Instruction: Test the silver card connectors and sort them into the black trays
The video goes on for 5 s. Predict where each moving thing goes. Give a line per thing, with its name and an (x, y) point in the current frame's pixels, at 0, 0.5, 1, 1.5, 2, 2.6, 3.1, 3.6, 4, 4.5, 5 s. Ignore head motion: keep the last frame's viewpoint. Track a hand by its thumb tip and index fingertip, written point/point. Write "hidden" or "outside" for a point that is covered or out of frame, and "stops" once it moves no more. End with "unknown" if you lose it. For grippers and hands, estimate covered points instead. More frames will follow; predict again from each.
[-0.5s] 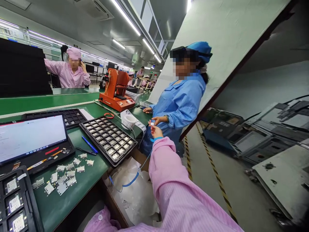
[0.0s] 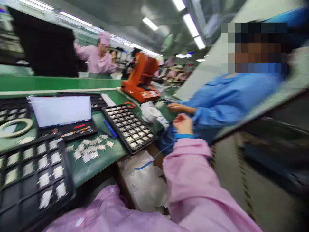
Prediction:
silver card connector: (46, 198) (46, 198) (49, 196) (51, 195) (45, 197) (49, 192) (42, 202) (39, 203) (42, 202) (44, 198) (38, 196)
silver card connector: (61, 190) (61, 190) (61, 190) (61, 190) (61, 190) (59, 185) (45, 198) (47, 197) (51, 192) (52, 189) (52, 187)
silver card connector: (86, 157) (86, 157) (81, 164) (80, 162) (76, 162) (72, 163) stops

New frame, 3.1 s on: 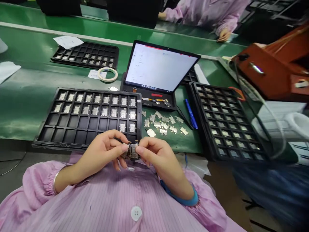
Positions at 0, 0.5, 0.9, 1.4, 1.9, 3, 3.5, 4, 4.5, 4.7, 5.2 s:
silver card connector: (128, 150) (128, 149) (128, 149) (128, 146) (124, 141) (123, 145) stops
silver card connector: (134, 151) (135, 151) (138, 148) (138, 147) (137, 144) (133, 145) stops
silver card connector: (123, 127) (123, 127) (123, 127) (123, 127) (123, 127) (124, 128) (126, 130) (131, 141) stops
silver card connector: (132, 128) (132, 128) (132, 128) (132, 128) (132, 128) (133, 129) (136, 133) (139, 143) (142, 144) stops
left hand: (132, 145)/(127, 143) (134, 146)/(128, 142) (127, 143)/(128, 140) (126, 147)/(128, 139) (126, 140)/(123, 136) (123, 131)/(123, 126) (125, 131)/(126, 130) (137, 143)/(131, 136) (133, 141)/(131, 137) (132, 140)/(131, 137) (131, 140)/(130, 137)
right hand: (135, 146)/(142, 155) (138, 149)/(143, 158) (141, 147)/(147, 157) (141, 145)/(147, 155) (141, 142)/(146, 151) (136, 129)/(134, 127) (140, 131)/(142, 120) (144, 140)/(144, 122) (146, 139)/(148, 148) stops

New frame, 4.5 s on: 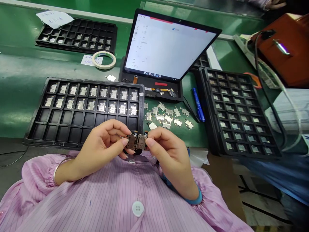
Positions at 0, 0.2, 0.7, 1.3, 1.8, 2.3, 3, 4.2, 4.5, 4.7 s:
silver card connector: (131, 142) (131, 142) (131, 141) (130, 141) (119, 136) (99, 137) hidden hidden hidden hidden
silver card connector: (141, 142) (141, 143) (141, 142) (138, 142) (132, 141) (110, 137) hidden hidden hidden hidden
silver card connector: (153, 126) (153, 126) (153, 126) (153, 126) (153, 126) (153, 126) (155, 127) (117, 130) (128, 135) (133, 142)
silver card connector: (149, 116) (149, 116) (149, 116) (149, 116) (149, 116) (149, 116) (149, 116) (149, 121) (149, 132) (142, 144)
left hand: (131, 139)/(129, 134) (130, 139)/(129, 134) (129, 139)/(128, 134) (127, 140)/(127, 134) (116, 132)/(115, 129) (95, 137)/(99, 135) (120, 143)/(124, 145) (121, 133)/(124, 131) (131, 135)/(136, 132) (137, 143)/(140, 140)
right hand: (146, 136)/(149, 146) (146, 138)/(150, 147) (146, 137)/(150, 147) (143, 138)/(147, 148) (139, 136)/(142, 146) (114, 135)/(119, 143) (158, 128)/(156, 131) (148, 122)/(152, 121) (151, 130)/(153, 135) (145, 143)/(148, 150)

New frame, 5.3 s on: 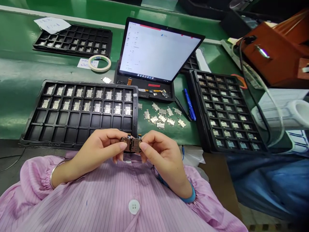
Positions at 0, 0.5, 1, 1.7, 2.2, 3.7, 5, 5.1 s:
silver card connector: (126, 144) (125, 144) (124, 142) (116, 121) hidden (117, 123) stops
silver card connector: (136, 145) (136, 145) (134, 142) (129, 124) stops
silver card connector: hidden hidden (153, 118) (153, 118) (156, 118) (120, 136) (134, 140) (134, 143)
silver card connector: hidden hidden hidden hidden hidden (152, 126) (136, 135) (140, 133)
left hand: (129, 143)/(135, 142) (124, 142)/(135, 140) (122, 141)/(133, 138) (111, 123)/(115, 117) (119, 125)/(122, 118) (125, 133)/(128, 130) (133, 141)/(132, 136) (133, 140)/(131, 133)
right hand: (139, 143)/(144, 151) (140, 142)/(145, 151) (138, 139)/(143, 148) (131, 124)/(134, 131) (156, 120)/(153, 116) (154, 129)/(155, 124) (137, 135)/(141, 139) (142, 133)/(145, 139)

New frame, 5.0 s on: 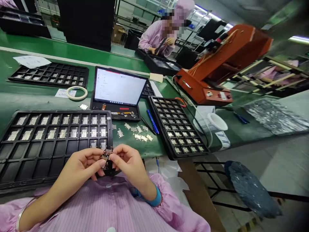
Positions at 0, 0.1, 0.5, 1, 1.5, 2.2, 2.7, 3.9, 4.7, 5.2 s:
silver card connector: (104, 159) (104, 161) (100, 160) (98, 165) (97, 164) (96, 163) (97, 163) (69, 143) (67, 148) (67, 148)
silver card connector: (108, 153) (112, 151) (107, 158) (106, 163) (106, 163) (105, 163) (105, 163) (80, 146) stops
silver card connector: hidden hidden hidden (116, 133) (116, 133) (116, 133) (116, 133) (116, 133) (97, 154) (94, 152)
left hand: (106, 160)/(107, 155) (106, 159)/(105, 153) (104, 158)/(104, 153) (100, 163)/(104, 154) (99, 165)/(104, 154) (101, 165)/(103, 154) (100, 165)/(102, 155) (72, 144)/(73, 139) (102, 156)/(105, 151) (95, 155)/(92, 159)
right hand: (109, 154)/(113, 157) (113, 151)/(116, 156) (111, 157)/(116, 163) (111, 161)/(117, 168) (113, 160)/(118, 168) (113, 160)/(118, 169) (112, 161)/(118, 169) (86, 144)/(91, 150) (118, 137)/(122, 137) (113, 128)/(109, 133)

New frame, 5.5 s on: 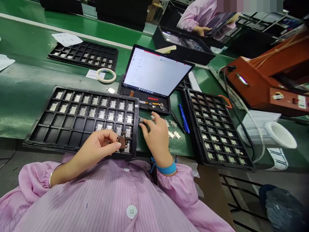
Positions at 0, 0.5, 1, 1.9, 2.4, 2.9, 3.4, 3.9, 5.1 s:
silver card connector: (122, 142) (122, 148) (123, 145) (122, 146) (124, 146) (123, 146) (123, 146) (118, 143) (76, 126)
silver card connector: (142, 121) (148, 132) (130, 145) (132, 147) (133, 146) (133, 147) (132, 147) (126, 147) (86, 127)
left hand: (122, 143)/(115, 147) (125, 149)/(114, 149) (125, 147)/(116, 147) (124, 147)/(115, 147) (124, 146)/(125, 141) (123, 145)/(125, 142) (123, 145)/(125, 140) (127, 146)/(121, 141) (78, 123)/(74, 117)
right hand: (144, 123)/(142, 123) (145, 132)/(149, 132) (133, 143)/(132, 137) (135, 147)/(139, 156) (137, 146)/(141, 155) (136, 146)/(140, 156) (136, 147)/(140, 157) (130, 146)/(134, 156) (190, 132)/(187, 132)

